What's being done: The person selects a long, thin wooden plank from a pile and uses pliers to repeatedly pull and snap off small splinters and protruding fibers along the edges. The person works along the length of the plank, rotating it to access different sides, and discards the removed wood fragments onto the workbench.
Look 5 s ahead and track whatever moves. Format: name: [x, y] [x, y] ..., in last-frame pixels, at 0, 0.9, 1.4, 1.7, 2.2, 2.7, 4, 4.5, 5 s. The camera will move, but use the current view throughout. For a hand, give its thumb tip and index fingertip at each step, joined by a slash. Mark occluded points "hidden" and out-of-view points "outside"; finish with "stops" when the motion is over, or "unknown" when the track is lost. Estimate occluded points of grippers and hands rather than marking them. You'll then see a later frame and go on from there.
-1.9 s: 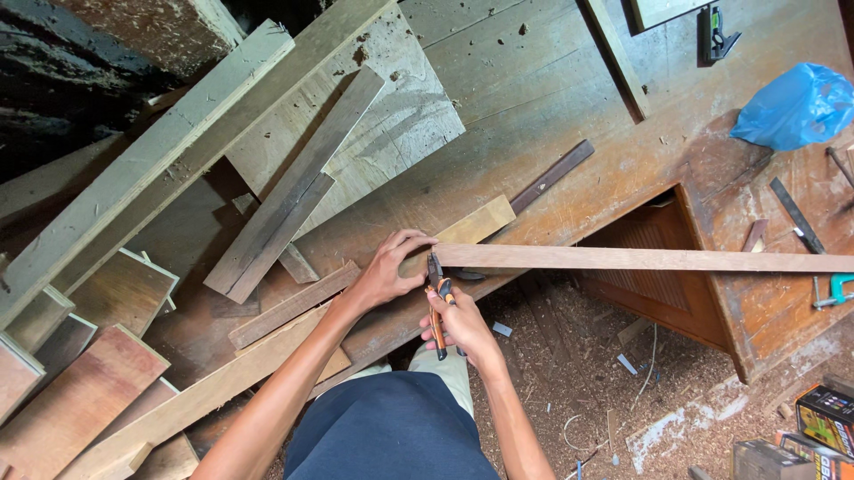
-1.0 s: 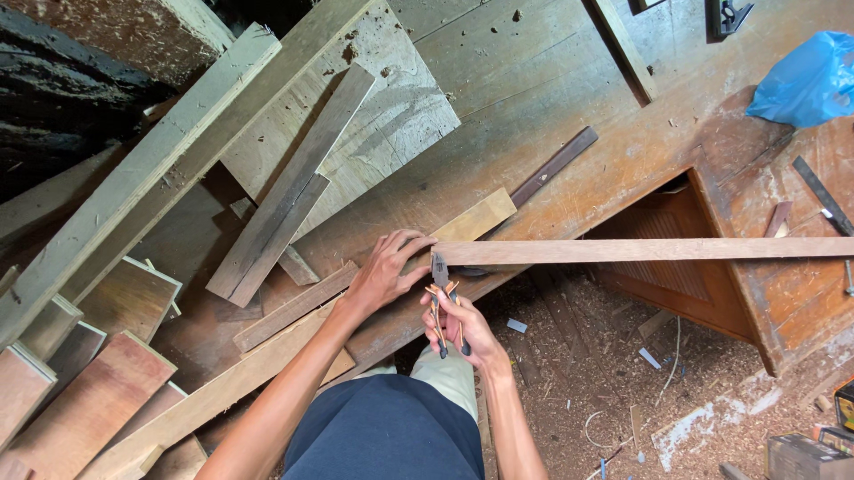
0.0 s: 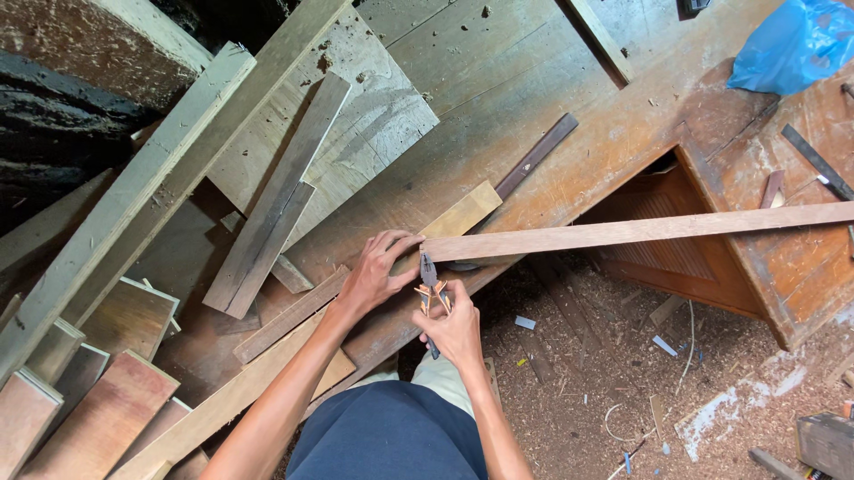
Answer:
orange-handled pliers: [431, 293] [430, 283] [436, 284] [445, 281] [526, 268] [729, 252] [697, 231] [525, 245] [482, 249]
long thin pinkish wooden plank: [651, 231] [643, 223] [644, 224] [644, 221] [769, 202] [780, 206] [786, 207] [690, 212] [666, 230]
left hand: [416, 272]/[419, 237] [418, 267]/[419, 238] [420, 266]/[421, 235] [421, 265]/[420, 234] [506, 260]/[499, 224] [675, 229]/[679, 206] [677, 222]/[677, 205] [469, 254]/[463, 243] [410, 273]/[405, 260]
right hand: [413, 311]/[434, 294] [429, 301]/[442, 297] [427, 296]/[434, 302] [431, 296]/[437, 299] [510, 278]/[513, 287] [711, 248]/[707, 267] [688, 237]/[674, 236] [518, 254]/[523, 261] [468, 255]/[479, 260]

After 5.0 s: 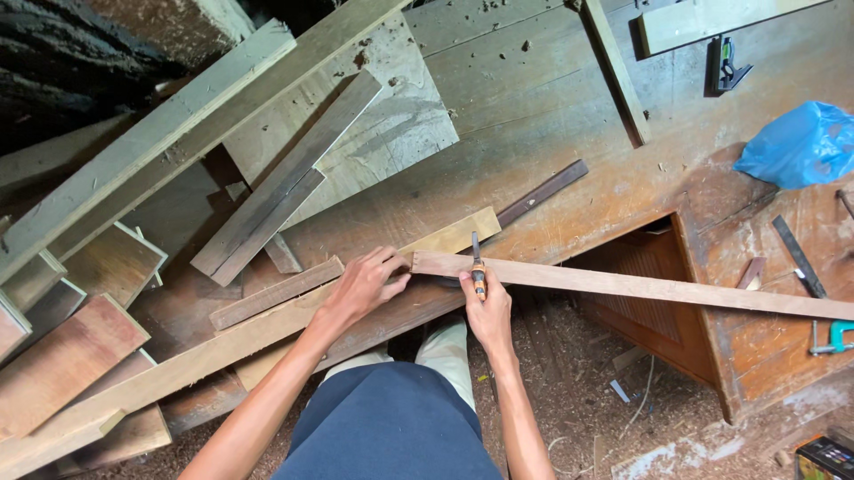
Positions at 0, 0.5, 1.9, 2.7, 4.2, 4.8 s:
orange-handled pliers: [478, 269] [475, 260] [474, 251] [436, 303] [427, 293] [426, 300]
long thin pinkish wooden plank: [647, 288] [652, 287] [665, 281] [659, 281] [688, 277] [685, 280]
left hand: [407, 279]/[404, 266] [407, 276]/[400, 270] [405, 272]/[405, 264] [427, 257]/[418, 243] stops
right hand: [464, 273]/[472, 279] [463, 267]/[474, 271] [467, 262]/[474, 267] [420, 317]/[423, 310] [417, 300]/[418, 317] [426, 298]/[408, 308]

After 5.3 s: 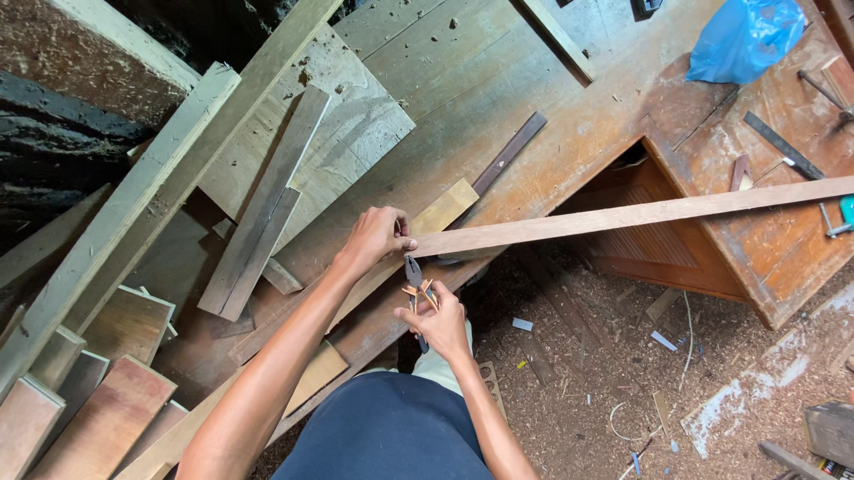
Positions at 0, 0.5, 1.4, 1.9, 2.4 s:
orange-handled pliers: [418, 291] [419, 282] [428, 286] [469, 276] [623, 232]
long thin pinkish wooden plank: [647, 212] [643, 210] [631, 214] [672, 196] [745, 191]
left hand: [414, 245]/[402, 237] [414, 246]/[402, 237] [415, 249]/[402, 238] [417, 238]/[415, 221] [579, 237]/[573, 201]
right hand: [399, 310]/[414, 296] [420, 299]/[436, 291] [416, 288]/[425, 305] [456, 280]/[464, 293] [610, 231]/[612, 249]

